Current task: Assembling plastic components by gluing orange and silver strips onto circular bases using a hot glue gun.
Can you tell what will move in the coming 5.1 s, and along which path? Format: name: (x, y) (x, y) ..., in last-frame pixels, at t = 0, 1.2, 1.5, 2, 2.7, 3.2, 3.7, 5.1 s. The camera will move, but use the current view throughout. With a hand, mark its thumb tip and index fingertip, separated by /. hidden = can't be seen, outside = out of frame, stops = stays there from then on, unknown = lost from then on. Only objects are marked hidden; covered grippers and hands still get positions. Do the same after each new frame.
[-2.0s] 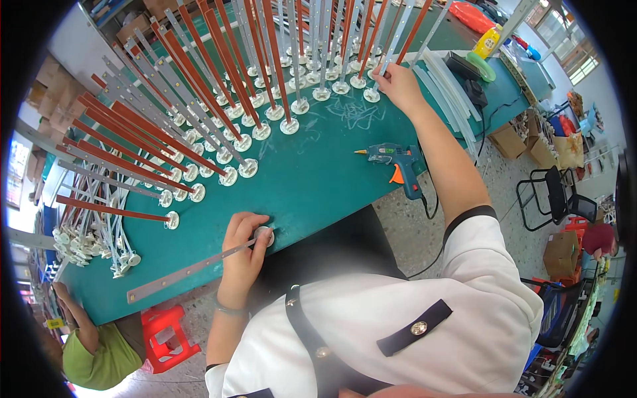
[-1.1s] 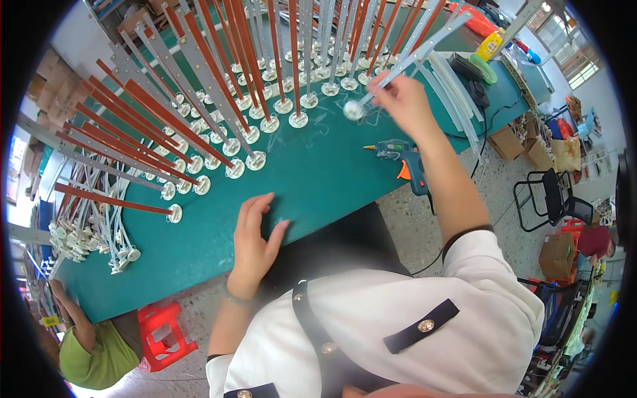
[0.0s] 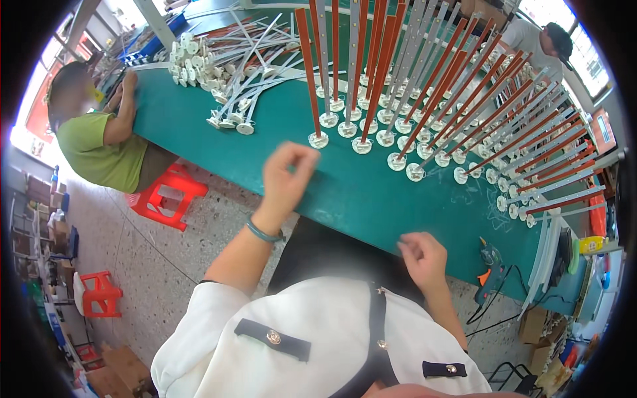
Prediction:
silver-orange strip on round base 3: hidden (465, 263) (548, 206) (541, 177) (540, 173) hidden hidden hidden
silver-orange strip on round base 4: (310, 76) (310, 76) (310, 76) (310, 76) (441, 181) (527, 176) (532, 175) (522, 168)
left hand: (312, 152)/(310, 152) (378, 235)/(389, 227) (377, 220)/(387, 208) (352, 188)/(350, 182) (388, 222)/(390, 215) (384, 219)/(394, 199) (389, 221)/(395, 211) (198, 76)/(203, 77)
right hand: (403, 244)/(408, 238) (388, 246)/(391, 237) (495, 201)/(494, 200) (503, 186)/(504, 185) (436, 244)/(447, 221) (492, 182)/(493, 182) (491, 187)/(500, 182) (480, 280)/(490, 284)

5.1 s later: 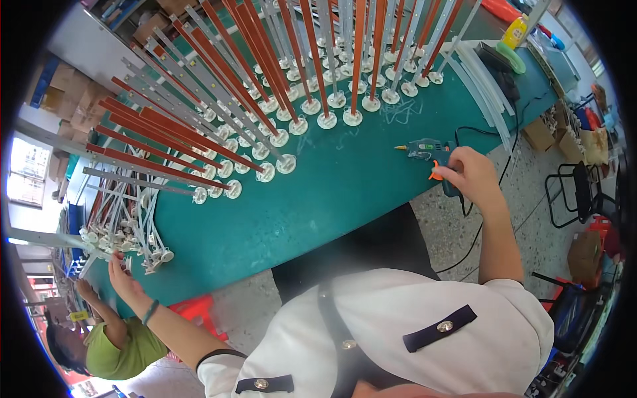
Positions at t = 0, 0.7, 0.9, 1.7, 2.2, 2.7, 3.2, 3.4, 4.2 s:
teal hot glue gun: (434, 156) (370, 190) (358, 201) (341, 205) (343, 201) (340, 203) (338, 201) (338, 200) (348, 194)
silver-orange strip on round base 5: (65, 242) (228, 173) (263, 163) (241, 177) (238, 181) (227, 189) (235, 182) (234, 181) (228, 206)
left hand: (113, 252)/(117, 249) (282, 206)/(280, 201) (290, 208)/(287, 202) (287, 208)/(286, 203) (286, 211)/(286, 208) (272, 210)/(275, 199) (273, 209)/(278, 199) (273, 209)/(277, 199) (254, 227)/(223, 218)
right hand: (437, 175)/(450, 169) (379, 213)/(368, 192) (367, 220)/(358, 210) (349, 226)/(347, 210) (352, 221)/(348, 210) (349, 222)/(343, 212) (347, 223)/(341, 207) (347, 222)/(340, 205) (354, 215)/(345, 196)

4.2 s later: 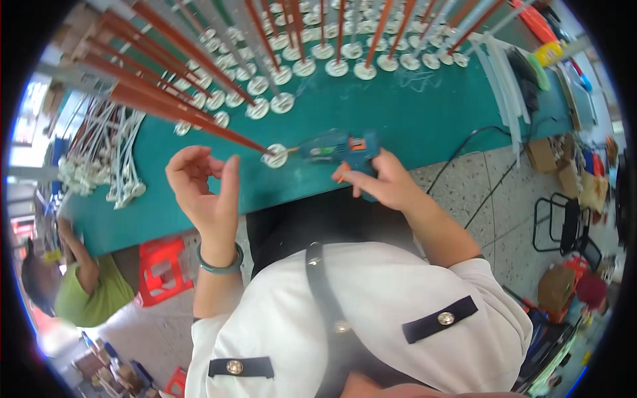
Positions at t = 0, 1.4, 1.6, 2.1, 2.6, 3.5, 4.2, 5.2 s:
teal hot glue gun: (343, 150) (338, 130) (337, 130) (338, 135) (342, 130) (343, 137) (330, 128) (330, 128)
translucent glue stick: hidden hidden hidden (497, 76) (458, 154) (467, 194) (480, 160) (472, 127)
left hand: (234, 165)/(201, 149) (346, 188)/(346, 174) (345, 188)/(345, 175) (345, 192)/(345, 177) (350, 188)/(351, 173) (349, 189)/(346, 179) (349, 180)/(350, 177) (347, 183)/(347, 177)
right hand: (345, 173)/(339, 152) (506, 121)/(505, 119) (505, 109)/(504, 105) (501, 102)/(502, 102) (416, 141)/(431, 142) (393, 149)/(409, 147) (514, 147)/(514, 140) (512, 127)/(511, 113)

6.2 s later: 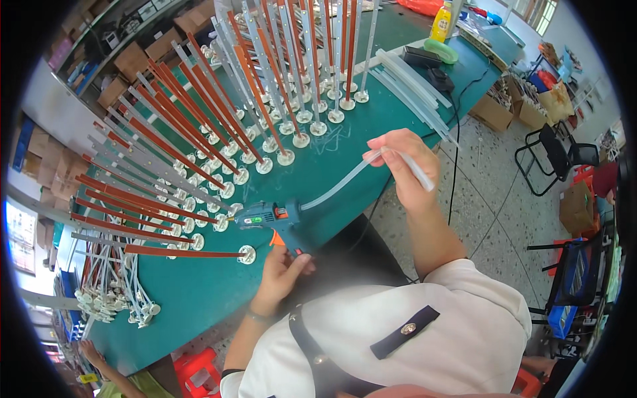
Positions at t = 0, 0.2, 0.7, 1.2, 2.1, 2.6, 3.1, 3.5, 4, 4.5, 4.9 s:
teal hot glue gun: (276, 220) (276, 219) (280, 218) (289, 220) (314, 215) (290, 236) (289, 233) (294, 229) (283, 230) stops
translucent glue stick: (366, 162) (382, 165) (378, 207) (377, 211) (378, 191) (360, 197) (355, 192) (352, 190) (352, 187) stops
silver-orange strip on round base 5: (186, 253) (186, 253) (186, 253) (186, 253) (176, 237) (186, 242) (184, 242) (170, 253) (178, 233) (174, 237) (173, 239)
left hand: (306, 256)/(304, 247) (304, 255)/(304, 247) (309, 254)/(309, 251) (318, 255)/(314, 249) (231, 240)/(226, 236) (238, 246)/(232, 241) (238, 247)/(233, 244) (229, 248)/(229, 241) (227, 242)/(227, 230) stops
right hand: (388, 154)/(384, 132) (390, 153)/(394, 106) (324, 216)/(326, 208) (309, 238)/(300, 214) (316, 236)/(307, 228) (295, 255)/(297, 247) (293, 250)/(292, 242) (297, 247)/(295, 241) (287, 247)/(286, 239) stops

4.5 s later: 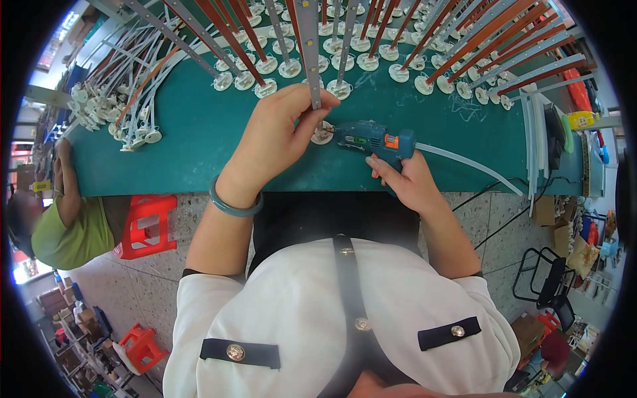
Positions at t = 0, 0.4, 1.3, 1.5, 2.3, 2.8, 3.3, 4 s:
teal hot glue gun: (377, 142) (376, 141) (454, 144) (454, 143) (456, 148) (456, 146) (459, 150) (461, 148)
translucent glue stick: (474, 164) (474, 165) (499, 187) (495, 180) (494, 180) (495, 182) (496, 184) (493, 180)
silver-orange strip on round base 5: (311, 55) (306, 56) (406, 28) (417, 36) stops
left hand: (321, 111)/(331, 101) (320, 111)/(331, 101) (385, 71)/(389, 47) (384, 81)/(382, 40) (320, 147)/(312, 131) (281, 136)/(283, 119) (372, 130)/(383, 113) (286, 171)/(291, 163)
right hand: (370, 162)/(372, 157) (369, 161)/(372, 154) (445, 155)/(435, 151) (446, 156)/(436, 152) (447, 162)/(438, 155) (447, 164)/(438, 154) (451, 166)/(442, 156) (456, 166)/(445, 155)

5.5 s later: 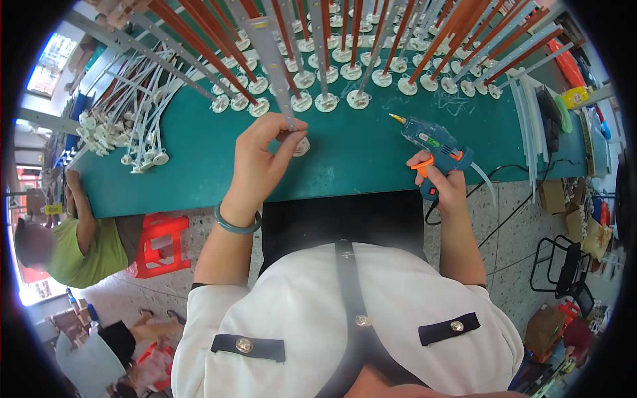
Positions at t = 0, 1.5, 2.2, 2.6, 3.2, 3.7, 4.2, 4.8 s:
teal hot glue gun: (436, 149) (351, 150) (352, 153) (354, 152) (352, 148) (443, 149) (457, 146) (455, 151)
translucent glue stick: (487, 181) (448, 165) (449, 161) (454, 165) (452, 157) (491, 174) (487, 171) (488, 169)
silver-orange strip on round base 6: (276, 75) (269, 77) (267, 78) (268, 80) (259, 83) (293, 61) (410, 46) (409, 53)
left hand: (297, 133)/(298, 125) (293, 130)/(294, 124) (290, 134)/(299, 123) (289, 134)/(298, 123) (288, 133)/(298, 122) (332, 123)/(339, 105) (391, 97)/(394, 83) (368, 69)/(366, 62)
right hand: (426, 167)/(418, 154) (348, 170)/(351, 162) (349, 171)/(351, 162) (349, 171)/(356, 165) (347, 169)/(355, 164) (434, 164)/(422, 156) (458, 163)/(442, 157) (457, 170)/(440, 160)

